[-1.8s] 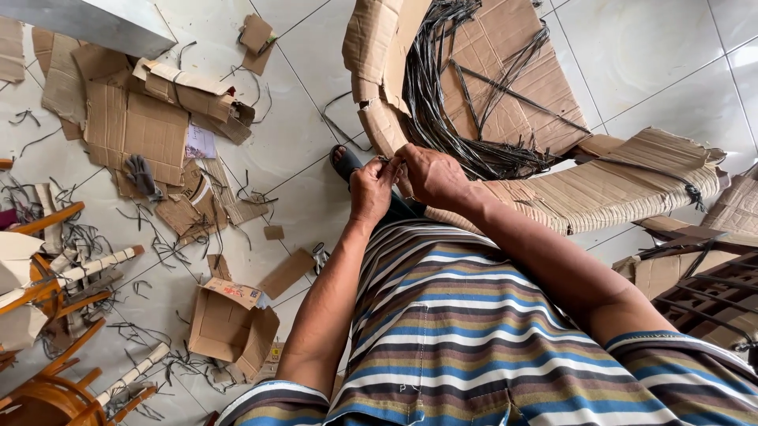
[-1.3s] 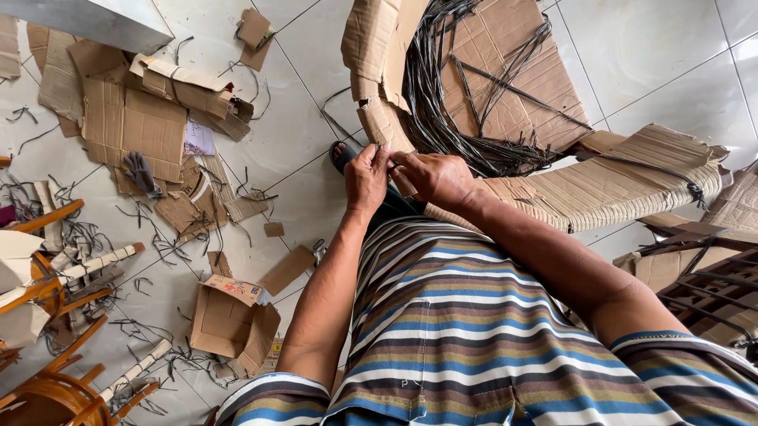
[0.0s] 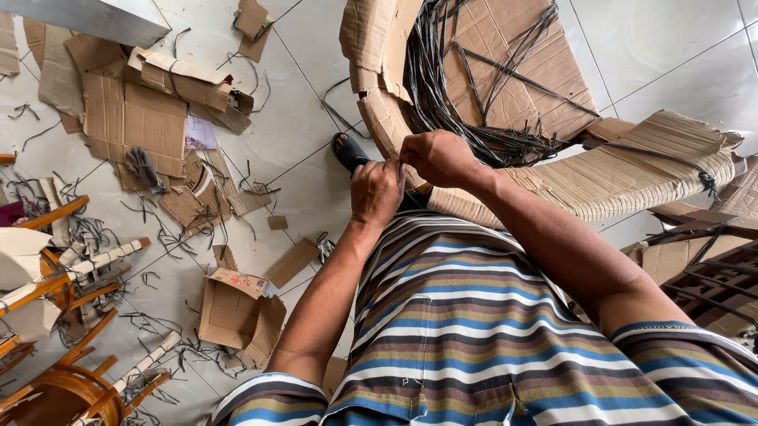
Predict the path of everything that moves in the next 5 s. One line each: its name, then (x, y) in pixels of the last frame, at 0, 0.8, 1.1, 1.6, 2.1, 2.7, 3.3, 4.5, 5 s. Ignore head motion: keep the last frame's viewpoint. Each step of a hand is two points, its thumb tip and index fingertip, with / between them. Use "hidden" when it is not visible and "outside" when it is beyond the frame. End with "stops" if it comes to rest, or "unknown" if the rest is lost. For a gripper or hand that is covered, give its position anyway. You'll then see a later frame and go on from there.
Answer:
left hand: (405, 165)/(395, 172) (387, 176)/(383, 179) (388, 178)/(386, 187) (394, 157)/(386, 167) (388, 172)/(384, 179) (402, 163)/(393, 173) (393, 171)/(393, 185) (414, 158)/(411, 161) (415, 161)/(412, 164)
right hand: (400, 156)/(404, 159) (417, 143)/(427, 144) (418, 146)/(424, 150) (413, 148)/(420, 151) (392, 165)/(399, 164) (400, 149)/(406, 150) (415, 138)/(421, 142) (409, 163)/(416, 164) (415, 149)/(400, 148)

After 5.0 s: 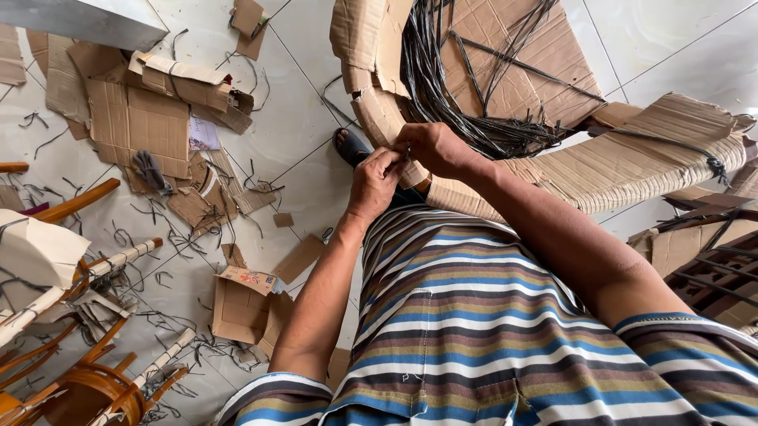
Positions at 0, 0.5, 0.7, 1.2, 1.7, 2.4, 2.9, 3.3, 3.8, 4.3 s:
black plastic tying strap: (402, 153) (386, 146) (386, 146) (392, 139) (386, 148) (386, 154) (387, 149) (393, 158) stops
left hand: (410, 159)/(407, 162) (395, 148)/(393, 150) (387, 149)/(378, 143) (397, 163)/(385, 142) (397, 164)/(384, 144) (393, 163)/(382, 138) (388, 162)/(383, 145) (388, 163)/(390, 163) (396, 162)/(391, 162) (396, 163)/(391, 165)
right hand: (410, 147)/(394, 146) (400, 154)/(399, 152) (398, 157)/(398, 151) (399, 155)/(401, 148) (400, 158)/(398, 156) stops

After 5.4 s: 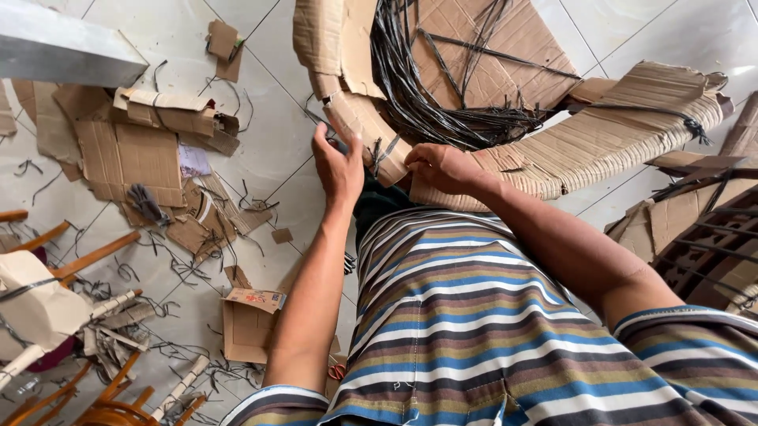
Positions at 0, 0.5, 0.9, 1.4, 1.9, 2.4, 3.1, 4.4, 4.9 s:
black plastic tying strap: hidden hidden hidden (426, 96) (446, 43) (421, 153) (391, 165) (399, 174) (391, 178)
left hand: (356, 135)/(323, 125) (348, 98)/(315, 88) (344, 103)/(307, 92) (343, 92)/(308, 87) (348, 93)/(313, 80) (398, 143)/(374, 123) (308, 84)/(336, 98) (401, 128)/(425, 157) (398, 128)/(420, 160)
right hand: (411, 166)/(408, 162) (432, 165)/(428, 163) (442, 127)/(437, 124) (429, 120)/(434, 106) (451, 90)/(443, 65) (399, 199)/(386, 170) (462, 211)/(456, 186) outside unknown

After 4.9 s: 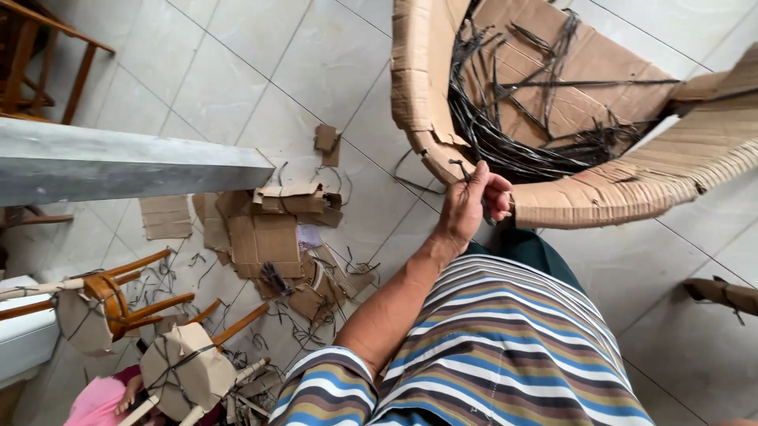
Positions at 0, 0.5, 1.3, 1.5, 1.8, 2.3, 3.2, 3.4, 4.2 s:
cardboard-wrapped armchair: (551, 112) (551, 112) (551, 112) (540, 95) (527, 87) (558, 76) (524, 99) stops
black plastic tying strap: (486, 207) (496, 218) (559, 241) (633, 266) (661, 310) (636, 302) hidden hidden (584, 147)
left hand: (484, 162)/(510, 186) (496, 170)/(522, 194) (556, 180)/(581, 176) (589, 217)/(576, 188) (604, 236)/(603, 183) (600, 220)/(624, 182) (583, 178)/(572, 181) (579, 177)/(567, 190) (606, 139)/(606, 150)

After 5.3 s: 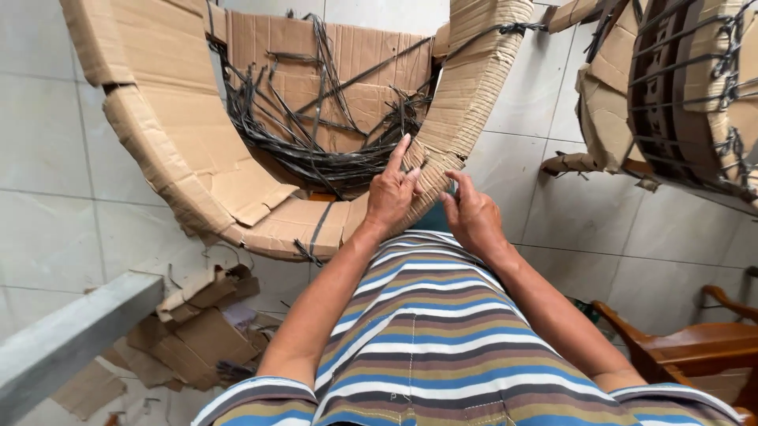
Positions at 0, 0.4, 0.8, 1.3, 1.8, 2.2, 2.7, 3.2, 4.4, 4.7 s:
black plastic tying strap: (417, 169) (433, 183) (415, 169) (438, 195) (442, 192) (416, 180) (416, 174) (441, 185) stops
left hand: (416, 171)/(411, 137) (431, 175)/(431, 171) (447, 182)/(451, 179) (442, 200)/(448, 193) (441, 190)/(447, 194) (440, 201)/(428, 211) (432, 173)/(437, 200) (444, 177)/(440, 204) (448, 182)/(441, 198) (450, 175)/(437, 190)
right hand: (444, 197)/(445, 175) (442, 198)/(435, 177) (430, 190)/(417, 175) (446, 184)/(437, 195) (451, 205)/(448, 189) (434, 184)/(426, 169) (453, 176)/(448, 161) (450, 190)/(454, 192) (445, 202)/(453, 169) (445, 197)/(451, 186)

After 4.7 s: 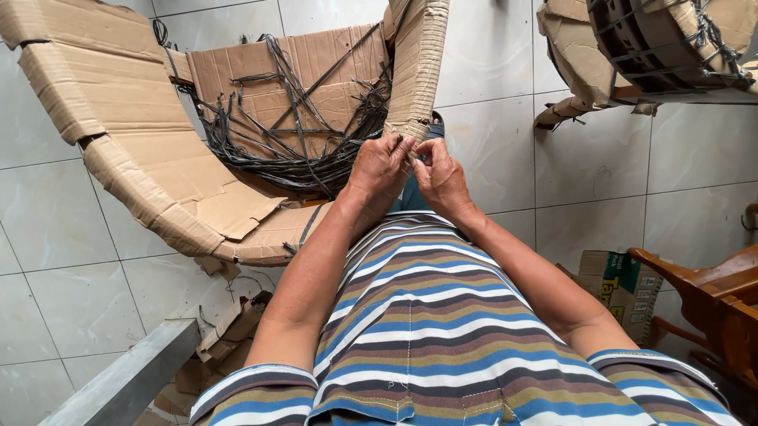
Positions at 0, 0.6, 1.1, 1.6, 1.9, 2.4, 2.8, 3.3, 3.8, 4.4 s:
black plastic tying strap: (411, 154) (404, 151) (400, 156) (410, 175) (400, 157) (416, 164) (426, 169) (431, 165) (446, 168) (407, 116)
left hand: (412, 138)/(406, 158) (416, 123)/(411, 145) (397, 117)/(394, 103) (403, 162)/(395, 161) (399, 164)/(390, 165) (390, 165)/(386, 173) (405, 148)/(407, 147) (397, 161)/(393, 161) (410, 143)/(412, 154) (414, 157)/(415, 156)
right hand: (416, 163)/(419, 150) (403, 161)/(403, 154) (407, 158)/(402, 158) (402, 157)/(402, 158) (408, 156)/(405, 155) (445, 172)/(442, 177) (450, 175)/(446, 182) (457, 167)/(455, 174) (481, 170)/(479, 182) (422, 133)/(416, 121)

